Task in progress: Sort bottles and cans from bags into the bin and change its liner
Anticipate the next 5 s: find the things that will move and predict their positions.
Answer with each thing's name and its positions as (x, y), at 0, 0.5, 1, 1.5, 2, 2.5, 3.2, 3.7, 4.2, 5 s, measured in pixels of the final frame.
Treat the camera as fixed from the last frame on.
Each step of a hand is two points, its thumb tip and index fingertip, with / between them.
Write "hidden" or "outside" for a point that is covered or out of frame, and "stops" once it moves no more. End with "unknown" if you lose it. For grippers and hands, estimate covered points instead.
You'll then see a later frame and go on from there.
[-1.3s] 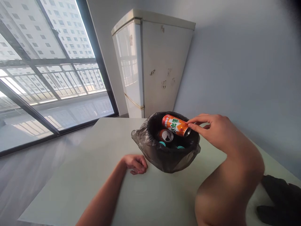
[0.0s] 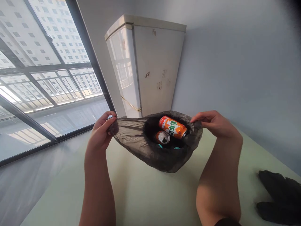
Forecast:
black plastic bin liner: (160, 143) (163, 134) (166, 136) (166, 134) (167, 133) (165, 133) (169, 127) (167, 130) (168, 132) (167, 129)
left hand: (117, 118)/(115, 117) (117, 115)/(117, 114) (131, 118)/(138, 118) (127, 120)/(126, 118) (129, 135)/(130, 130) (144, 129)/(145, 115) (125, 116)/(126, 116) (132, 126)/(135, 122) (145, 151)/(145, 150) (145, 118)/(149, 116)
right hand: (193, 123)/(188, 120) (207, 107)/(208, 109) (184, 113)/(184, 110) (196, 110)/(197, 106) (210, 118)/(205, 110) (195, 131)/(187, 115) (216, 108)/(215, 109) (202, 123)/(202, 119) (194, 141)/(200, 142) (182, 112)/(182, 117)

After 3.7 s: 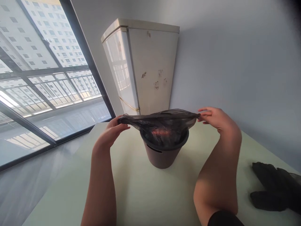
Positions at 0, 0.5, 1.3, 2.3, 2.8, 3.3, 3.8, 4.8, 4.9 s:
black plastic bin liner: (163, 127) (163, 128) (162, 126) (161, 136) (159, 138) (161, 138) (160, 143) (164, 141) (166, 142)
left hand: (129, 124)/(132, 120) (142, 147)/(142, 147) (142, 116)/(145, 114) (120, 121)/(122, 131) (138, 119)/(145, 122) (152, 123)/(149, 109) (156, 128)/(153, 124) (155, 125)/(157, 124) (159, 127)/(160, 122)
right hand: (196, 119)/(197, 116) (189, 136)/(195, 137) (176, 109)/(177, 114) (201, 112)/(195, 120) (161, 113)/(159, 114) (154, 116)/(161, 125) (158, 134)/(154, 135) (156, 112)/(161, 121) (156, 112)/(161, 120)

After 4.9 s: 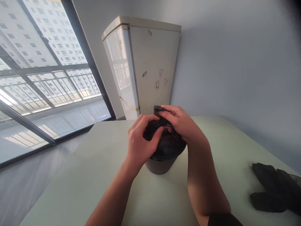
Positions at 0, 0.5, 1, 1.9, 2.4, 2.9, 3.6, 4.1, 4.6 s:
left hand: (160, 127)/(161, 121) (153, 123)/(158, 123) (151, 120)/(151, 133) (146, 120)/(146, 120) (144, 123)/(145, 122) (156, 127)/(159, 126) (139, 123)/(140, 124) (156, 126)/(155, 126) (148, 116)/(155, 117)
right hand: (157, 111)/(162, 120) (157, 119)/(164, 112) (159, 126)/(157, 129) (165, 119)/(171, 126) (176, 122)/(182, 128) (158, 127)/(157, 119) (165, 127)/(174, 131) (158, 138)/(157, 144) (161, 115)/(162, 119)

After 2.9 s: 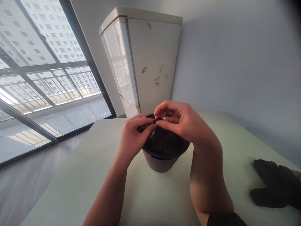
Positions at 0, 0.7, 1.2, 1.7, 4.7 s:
black plastic bin liner: (165, 141) (162, 135) (163, 143) (166, 134) (229, 152)
left hand: (156, 124)/(158, 123) (138, 120)/(140, 121) (155, 123)/(154, 123) (147, 113)/(154, 114) (146, 116)/(150, 119)
right hand: (157, 124)/(156, 116) (165, 124)/(174, 128) (158, 135)/(157, 141) (160, 111)/(161, 116) (288, 163)/outside

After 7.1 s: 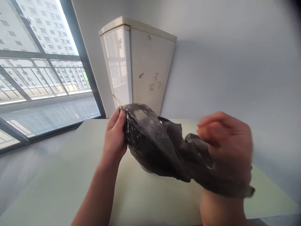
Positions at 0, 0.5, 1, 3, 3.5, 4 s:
black plastic bin liner: (162, 148) (177, 161) (202, 164) (168, 176) (160, 159) (157, 160)
left hand: (128, 108)/(133, 110) (125, 111)/(130, 120) (102, 119)/(119, 140) unknown
right hand: (200, 130)/(194, 129) (207, 109)/(206, 117) (214, 114)/(222, 126) unknown

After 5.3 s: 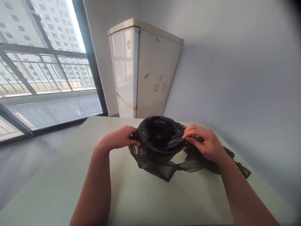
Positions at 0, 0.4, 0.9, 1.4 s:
right hand: (186, 138)/(184, 141) (186, 153)/(185, 155) (178, 158)/(184, 145) (165, 152)/(164, 146)

